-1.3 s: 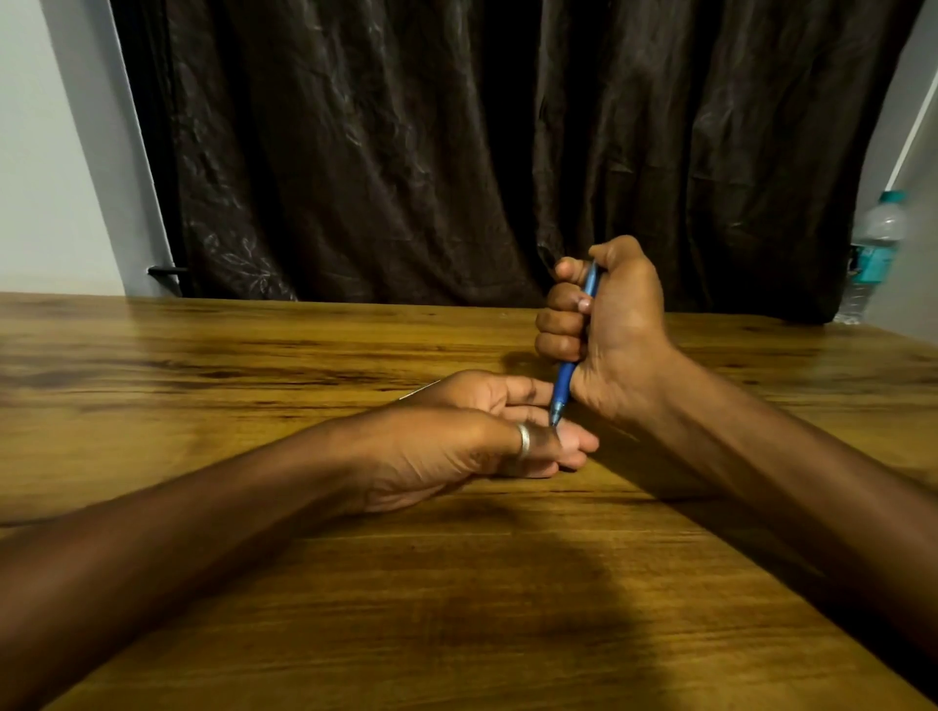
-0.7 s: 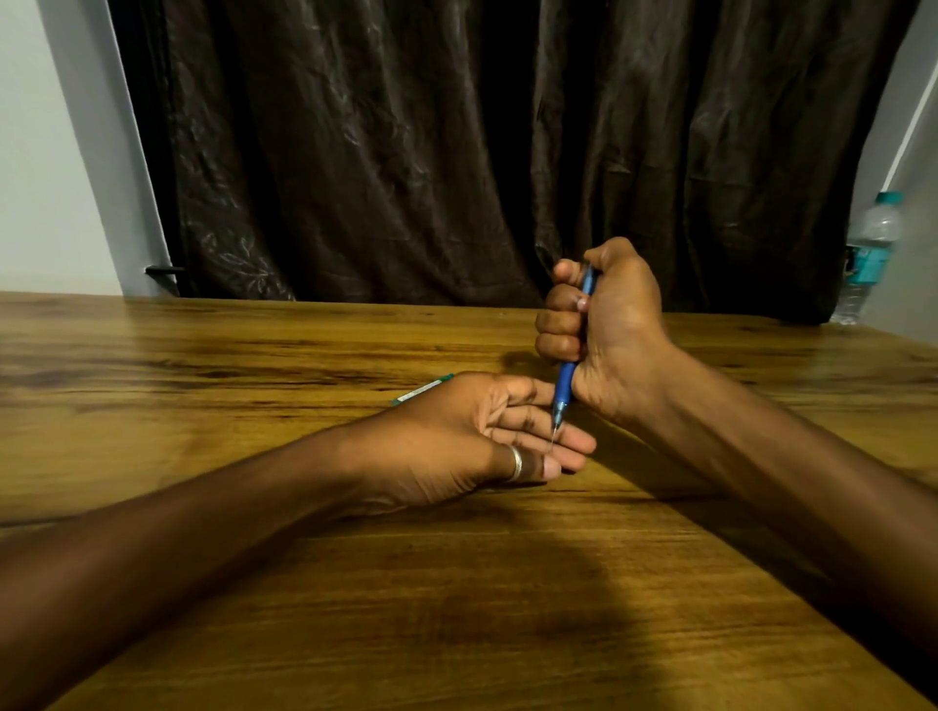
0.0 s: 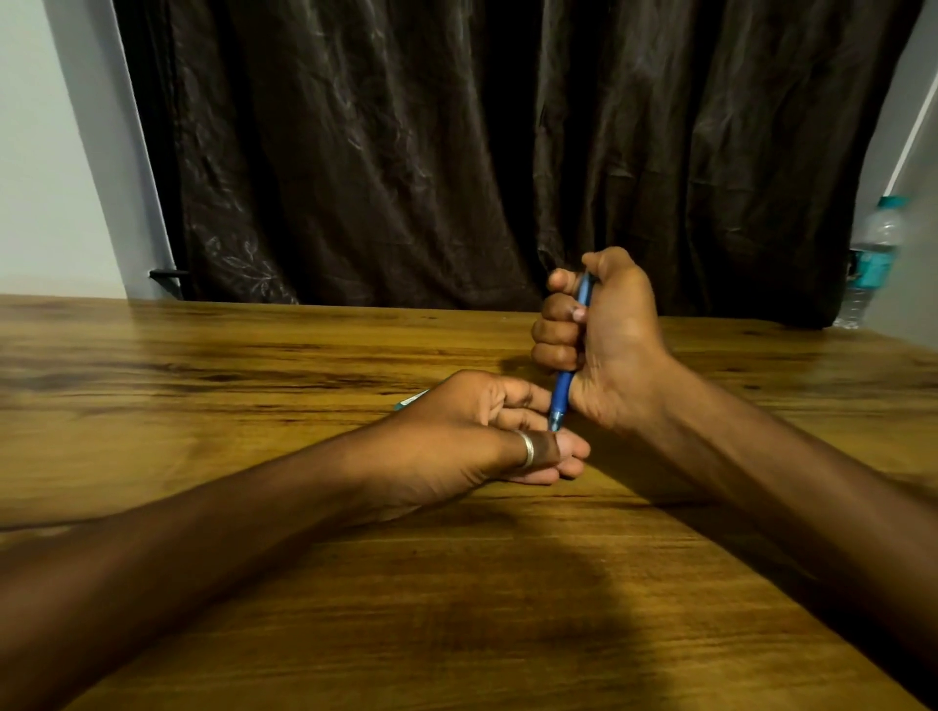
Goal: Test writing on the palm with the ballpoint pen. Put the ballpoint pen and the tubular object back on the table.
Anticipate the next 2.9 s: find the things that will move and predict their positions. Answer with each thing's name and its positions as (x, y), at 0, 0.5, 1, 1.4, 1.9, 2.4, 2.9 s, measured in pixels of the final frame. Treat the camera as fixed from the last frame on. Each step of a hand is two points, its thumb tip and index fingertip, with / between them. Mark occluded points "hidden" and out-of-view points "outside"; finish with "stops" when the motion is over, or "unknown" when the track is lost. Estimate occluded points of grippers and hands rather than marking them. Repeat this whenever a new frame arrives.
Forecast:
blue ballpoint pen: (570, 353) (513, 331) (499, 341) (517, 351) (510, 408) stops
small green and white tube: (418, 396) (418, 396) (418, 396) (418, 396) (436, 400) (451, 409) (471, 411)
left hand: (566, 442)/(577, 421) (510, 365)/(525, 369) (502, 360)/(510, 370) (434, 359)/(440, 358) (453, 390)/(449, 384) (454, 390)/(462, 383) (477, 392)/(479, 383)
right hand: (584, 262)/(558, 283) (545, 263)/(500, 288) (498, 311)/(489, 308) (512, 327)/(500, 336) (493, 391)/(488, 400) (491, 385)/(493, 407) (493, 386)/(503, 409)

